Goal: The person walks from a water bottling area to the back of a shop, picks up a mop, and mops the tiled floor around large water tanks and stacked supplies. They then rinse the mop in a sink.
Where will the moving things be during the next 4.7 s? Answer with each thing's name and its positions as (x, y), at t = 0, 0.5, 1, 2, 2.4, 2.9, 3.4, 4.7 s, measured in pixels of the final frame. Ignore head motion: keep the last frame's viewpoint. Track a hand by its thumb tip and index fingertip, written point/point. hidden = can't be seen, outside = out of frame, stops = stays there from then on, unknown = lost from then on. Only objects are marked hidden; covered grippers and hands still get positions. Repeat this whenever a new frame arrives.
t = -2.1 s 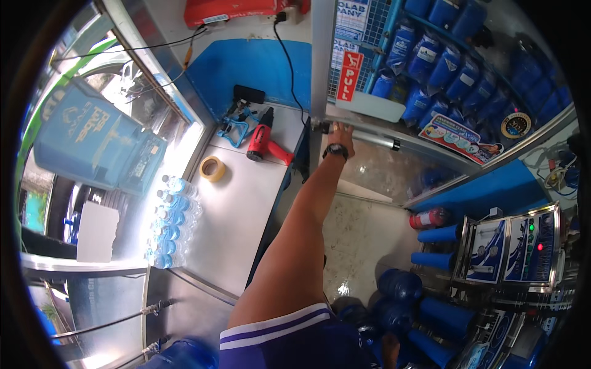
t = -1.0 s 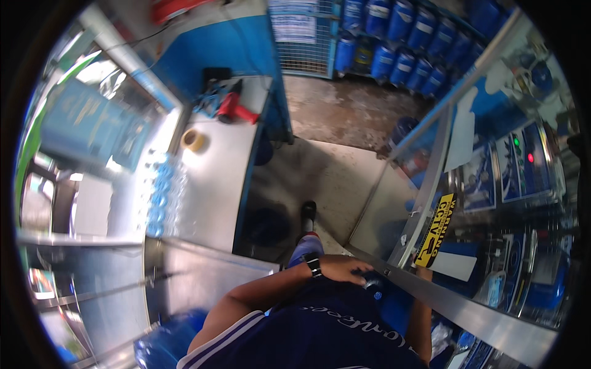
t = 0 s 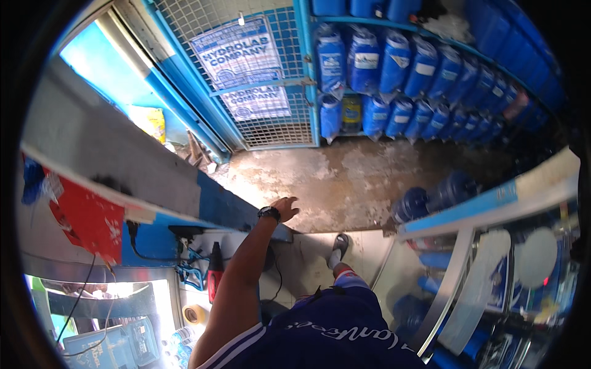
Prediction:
left hand: (300, 210)/(296, 198) (288, 221)/(285, 219) (278, 152)/(274, 154) (204, 176)/(204, 182) (164, 182)/(166, 187) (173, 225)/(179, 229) (158, 276)/(161, 279) (122, 351)/(121, 354)
right hand: (388, 326)/(392, 325) (392, 185)/(392, 181) (330, 146)/(328, 143) (206, 129)/(206, 130) (187, 143)/(188, 145) (134, 182)/(134, 184) (132, 236)/(133, 238) (129, 347)/(130, 347)

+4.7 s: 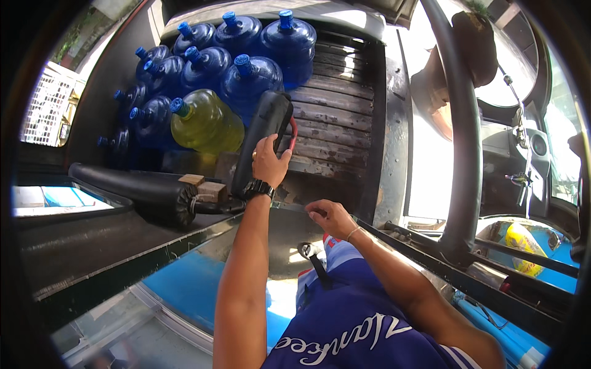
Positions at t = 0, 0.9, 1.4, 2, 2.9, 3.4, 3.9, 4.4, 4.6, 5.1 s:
left hand: (290, 151)/(276, 132) (283, 131)/(261, 124) (286, 133)/(267, 123) (289, 129)/(273, 123) (294, 130)/(278, 121) (293, 128)/(278, 119) (289, 126)/(273, 119) (289, 131)/(273, 122) (292, 130)/(276, 123) (291, 133)/(279, 127)
right hand: (313, 214)/(309, 208) (258, 121)/(255, 117) (266, 124)/(258, 120) (273, 125)/(264, 121) (272, 119)/(268, 118) (271, 117)/(266, 116) (273, 119)/(265, 117) (274, 122)/(266, 119) (277, 124)/(270, 121) (275, 127)/(268, 124)

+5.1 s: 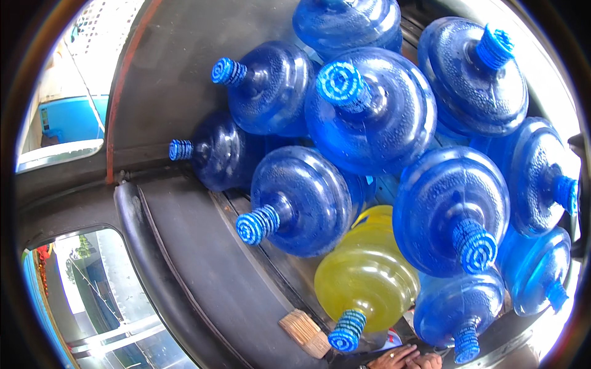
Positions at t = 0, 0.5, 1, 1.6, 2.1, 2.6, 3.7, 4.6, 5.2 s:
left hand: outside/(416, 350) outside/(418, 345) (407, 360)/(415, 337) (414, 357)/(419, 331) (404, 368)/(406, 365) (321, 338)/(326, 326) outside outside outside
right hand: (407, 367)/(408, 359) (411, 359)/(411, 356) outside/(406, 361) outside outside outside outside outside outside

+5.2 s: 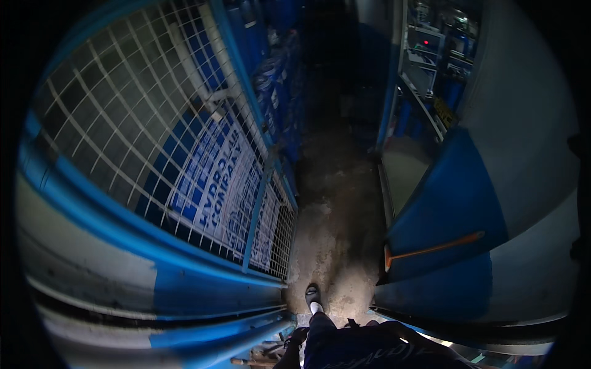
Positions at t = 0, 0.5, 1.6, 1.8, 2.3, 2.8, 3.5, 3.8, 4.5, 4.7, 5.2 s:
aluminum-framed glass door: (422, 99) (422, 99) (422, 99) (422, 99) (443, 102) (448, 102) (456, 96) (457, 89) (448, 87) (460, 101) hidden
left hand: (312, 332)/(310, 328) (313, 229)/(311, 228) (340, 167)/(339, 167) (380, 139)/(385, 140) (447, 147)/(450, 149) (463, 138)/(465, 139) (471, 119)/(472, 119) (469, 114)/(469, 115) (458, 111)/(458, 112) (465, 114)/(464, 112) (488, 143)/(484, 144)
right hand: (380, 326)/(383, 328) (368, 318)/(366, 318) (440, 127)/(434, 126) (453, 125)/(446, 122) (474, 126)/(467, 124) (468, 123)/(466, 127) (471, 170)/(469, 176) (484, 164)/(482, 170) (506, 150)/(506, 153) (509, 144)/(508, 147) (516, 155)/(515, 157)

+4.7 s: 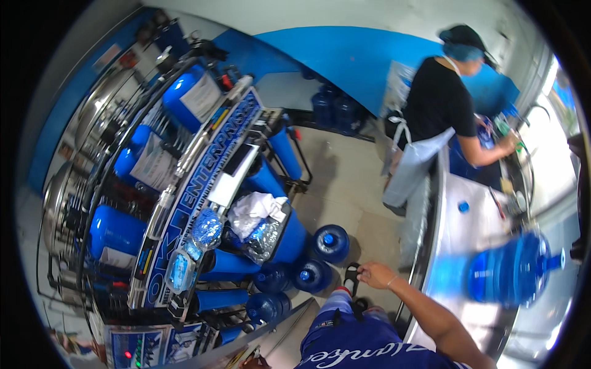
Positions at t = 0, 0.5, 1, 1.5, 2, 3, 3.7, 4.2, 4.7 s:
left hand: (264, 358)/(258, 354) (321, 283)/(316, 283) (304, 210)/(297, 215) (337, 221)/(332, 227) (323, 170)/(321, 174) (302, 137)/(302, 146) (234, 129)/(234, 131) (243, 125)/(246, 131) (213, 131)/(213, 136)
right hand: (358, 279)/(360, 272) (378, 237)/(378, 233) (370, 184)/(371, 184) (363, 146)/(364, 148) (368, 124)/(369, 126) (284, 95)/(285, 97) (290, 91)/(292, 93) (228, 87)/(229, 87) (218, 92)/(220, 93)

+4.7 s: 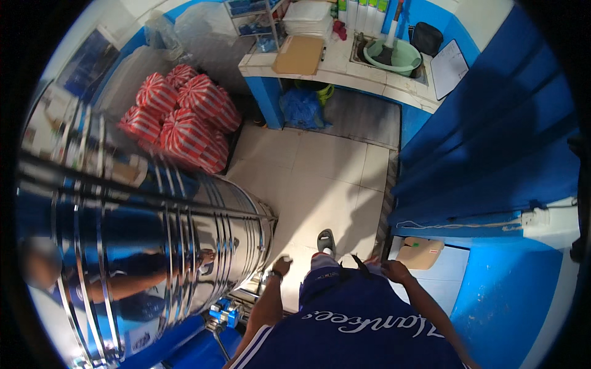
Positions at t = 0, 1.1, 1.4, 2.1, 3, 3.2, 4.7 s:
mop with red and gray handle: (394, 26) (394, 26) (394, 26) (398, 23) (404, 5) (386, 35) (372, 135)
left hand: (294, 260)/(289, 257) (296, 229)/(298, 228) (287, 161)/(284, 161) (333, 154)/(327, 157) (425, 24)/(396, 3) (413, 32)/(385, 15) (387, 135)/(383, 130)
right hand: (380, 269)/(383, 265) (406, 119)/(406, 120) (417, 77)/(416, 79) outside unknown

